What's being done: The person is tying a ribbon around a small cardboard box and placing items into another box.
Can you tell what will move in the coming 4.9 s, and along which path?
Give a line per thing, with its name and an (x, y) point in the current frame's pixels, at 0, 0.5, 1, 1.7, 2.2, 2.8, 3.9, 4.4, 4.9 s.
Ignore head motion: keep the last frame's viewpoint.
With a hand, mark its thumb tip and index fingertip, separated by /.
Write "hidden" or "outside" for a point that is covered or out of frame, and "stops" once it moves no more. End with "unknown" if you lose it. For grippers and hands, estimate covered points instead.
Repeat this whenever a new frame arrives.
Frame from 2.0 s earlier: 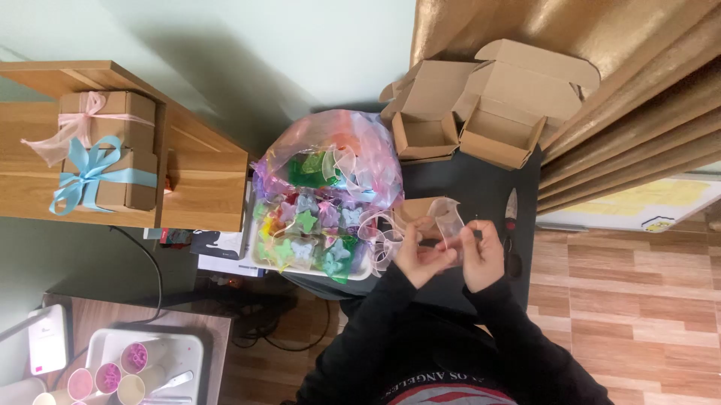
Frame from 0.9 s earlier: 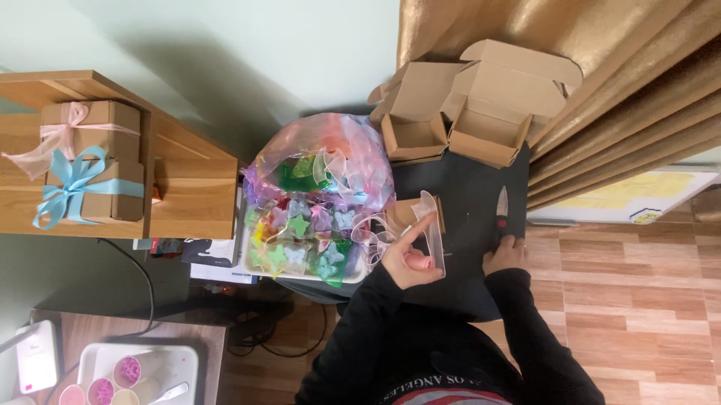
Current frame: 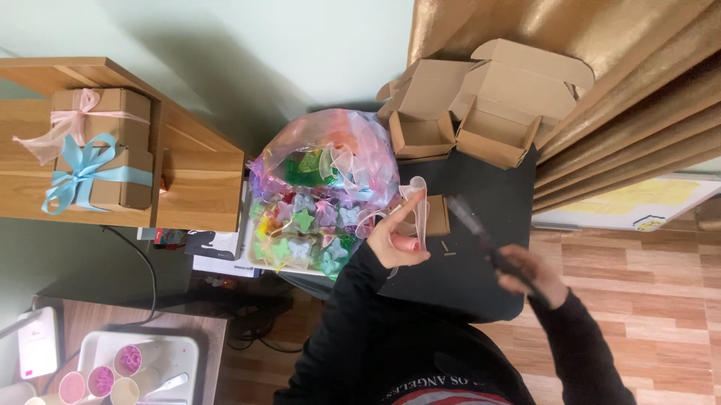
black-handled scissors: (489, 247) (467, 267) (469, 269) (464, 266) (463, 264) (498, 232) (487, 221) stops
roll of pink ribbon: (406, 243) (414, 245) (414, 245) (419, 247) (419, 247) (413, 246) (428, 261) (437, 273) (430, 261)
length of sheer pink ribbon: (413, 191) (423, 194) (424, 195) (430, 199) (430, 201) (421, 203) (390, 222) stops
left hand: (423, 258)/(420, 193) (431, 260)/(430, 196) (431, 258)/(428, 194) (437, 261)/(436, 198) (436, 261)/(435, 197) (431, 259)/(426, 195) (418, 232)/(415, 212) (423, 228)/(425, 230) (411, 220)/(423, 240)
right hand: (498, 284)/(491, 262) (472, 290)/(466, 271) (474, 292)/(476, 278) (463, 281)/(470, 275) (461, 280)/(469, 274) (487, 250)/(508, 252) (444, 265)/(440, 246) (440, 264)/(442, 257) (435, 275)/(440, 255)

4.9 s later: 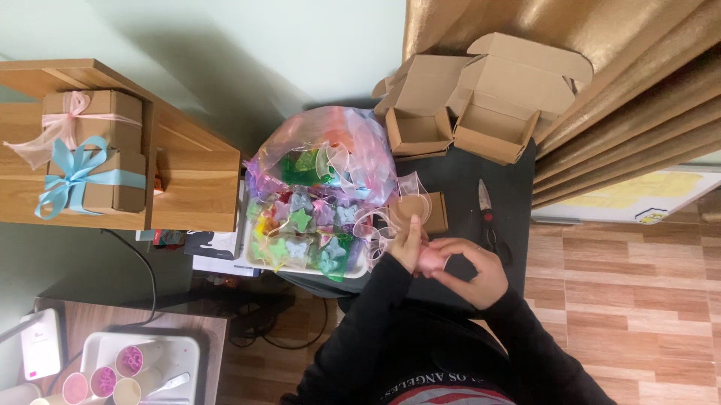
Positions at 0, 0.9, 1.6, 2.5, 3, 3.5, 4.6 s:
roll of pink ribbon: (431, 260) (447, 256) (455, 257) (429, 247) (417, 272) (415, 286) (446, 220)
left hand: (412, 219)/(425, 239) (432, 230)/(438, 245) (456, 277)/(454, 238) (434, 246)/(433, 239) (422, 278)/(421, 257) (418, 297)/(413, 287) (442, 224)/(436, 208)
right hand: (436, 275)/(441, 254) (459, 245)/(453, 242) (462, 240)/(459, 249) (459, 226)/(449, 230) (441, 261)/(444, 256) (427, 266)/(428, 264) (454, 239)/(461, 212)

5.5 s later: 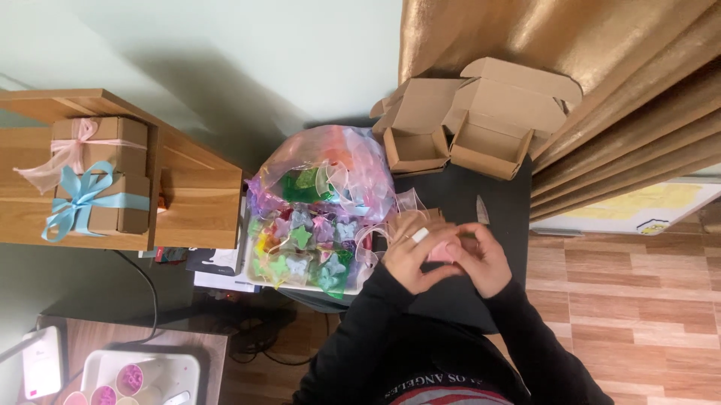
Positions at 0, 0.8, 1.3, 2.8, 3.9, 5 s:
roll of pink ribbon: (444, 249) (448, 244) (461, 234) (451, 242) (439, 242) (431, 243)
left hand: (457, 270)/(450, 229) (446, 263)/(431, 222) (442, 268)/(428, 231) (453, 261)/(426, 213) (436, 255)/(431, 229) (431, 255)/(422, 234)
right hand: (452, 246)/(454, 230) (451, 256)/(448, 233) (462, 246)/(462, 229) (469, 247)/(458, 213) (445, 259)/(446, 227) (468, 229)/(471, 227)

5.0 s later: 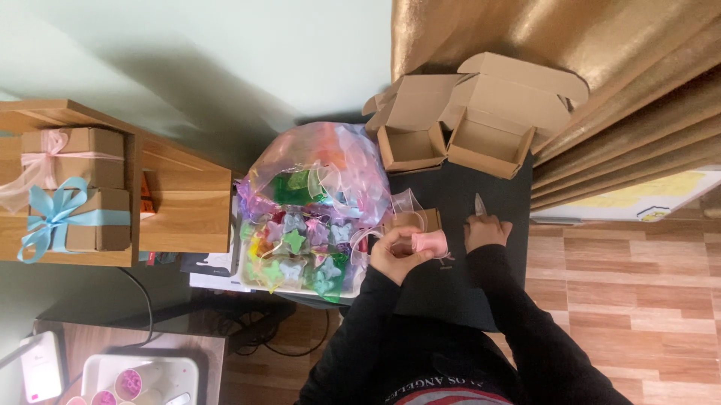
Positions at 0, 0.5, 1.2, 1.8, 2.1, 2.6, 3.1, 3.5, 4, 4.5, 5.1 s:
roll of pink ribbon: (429, 243) (428, 243) (437, 243) (444, 246) (445, 248) (448, 238) (462, 193) (467, 187) stops
length of sheer pink ribbon: (374, 235) (374, 235) (374, 235) (374, 235) (374, 235) (374, 235) (374, 235) (382, 239) (401, 235) (448, 221) (419, 231)
left hand: (429, 255)/(419, 233) (428, 256)/(419, 235) (436, 256)/(425, 232) (439, 257)/(431, 234) (440, 256)/(433, 235) (442, 250)/(433, 223) (412, 247)/(400, 229) (408, 263)/(396, 253) (409, 257)/(396, 231) (365, 241)/(374, 239) (352, 229)/(358, 235)
right hand: (467, 225)/(470, 222) (461, 226)/(465, 217) (452, 232)/(450, 229) (456, 240)/(452, 237) (456, 243)/(448, 240) (454, 253)/(454, 226) (459, 199)/(462, 186) (457, 204)/(468, 183) (427, 252)/(429, 252) (553, 201)/(551, 196) (476, 239)/(479, 223)

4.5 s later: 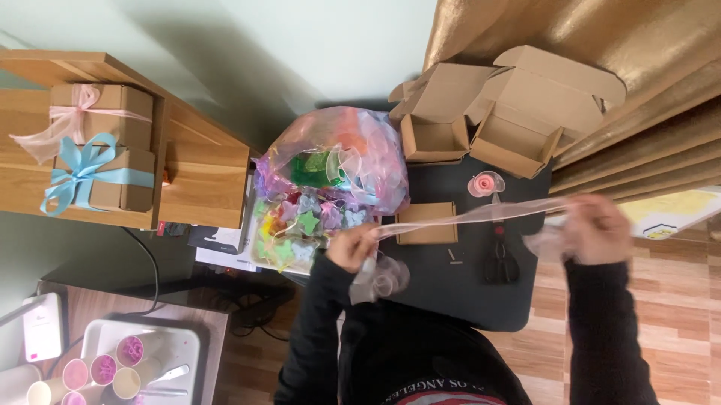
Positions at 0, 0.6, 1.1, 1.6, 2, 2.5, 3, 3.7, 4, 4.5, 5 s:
length of sheer pink ribbon: (467, 217) (434, 227) (399, 232) (421, 214) (434, 227) (468, 256) (471, 255) (472, 241) (469, 245) (467, 241) (390, 254)
small closed cardboard box: (427, 223) (427, 223) (422, 225) (437, 261) (436, 255) (430, 251) (427, 245) (428, 250) (427, 246) (426, 251) (424, 251)
left hand: (376, 232)/(385, 232) (365, 219)/(370, 226) (386, 233)/(382, 227) (424, 267)/(406, 223) (425, 245)/(415, 234) (415, 244)/(402, 237) (414, 241)/(397, 232) (409, 247)/(391, 221) (402, 237)/(393, 229) (378, 241)/(372, 242) (385, 242)/(378, 242)
right hand: (569, 208)/(568, 203) (485, 241)/(488, 226) (424, 242)/(420, 198) (453, 242)/(439, 249) (468, 233)/(447, 237) (477, 248)/(471, 251) (477, 255)/(478, 257) (495, 235)/(497, 235) (492, 247)/(494, 243) (497, 240)/(499, 238) (440, 276)/(431, 226)

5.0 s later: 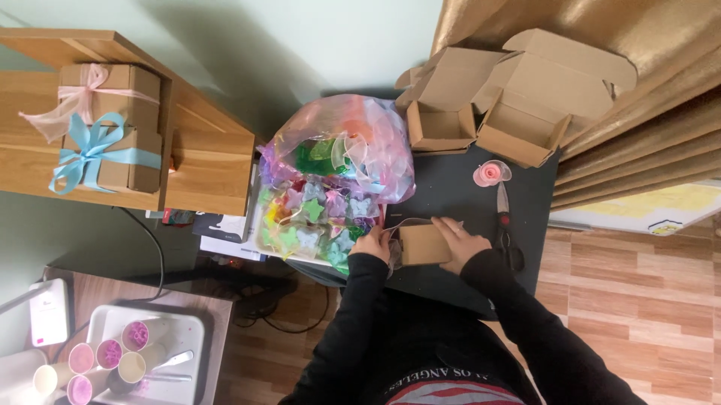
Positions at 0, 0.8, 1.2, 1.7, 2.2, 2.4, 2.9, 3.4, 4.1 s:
length of sheer pink ribbon: (393, 244) (408, 233) (434, 232) (434, 239) (425, 241) (443, 239) (418, 239) (408, 231) (489, 234)
small closed cardboard box: (427, 244) (456, 226) (466, 217) (504, 207) (483, 215) (477, 213) (458, 237) (444, 234) (446, 235)
left hand: (387, 234)/(381, 234) (394, 231)/(384, 213) (421, 243)/(426, 228) (360, 243)/(364, 244) (360, 222)/(345, 194) (437, 243)/(439, 234) (419, 234)/(415, 240) (412, 233)/(403, 234) (387, 252)/(395, 230)
right hand: (442, 268)/(435, 218) (460, 259)/(476, 212) (464, 248)/(490, 209) (499, 239)/(534, 198) (480, 246)/(512, 205) (473, 246)/(504, 204) (468, 256)/(472, 215) (454, 259)/(452, 213) (541, 250)/(530, 223)

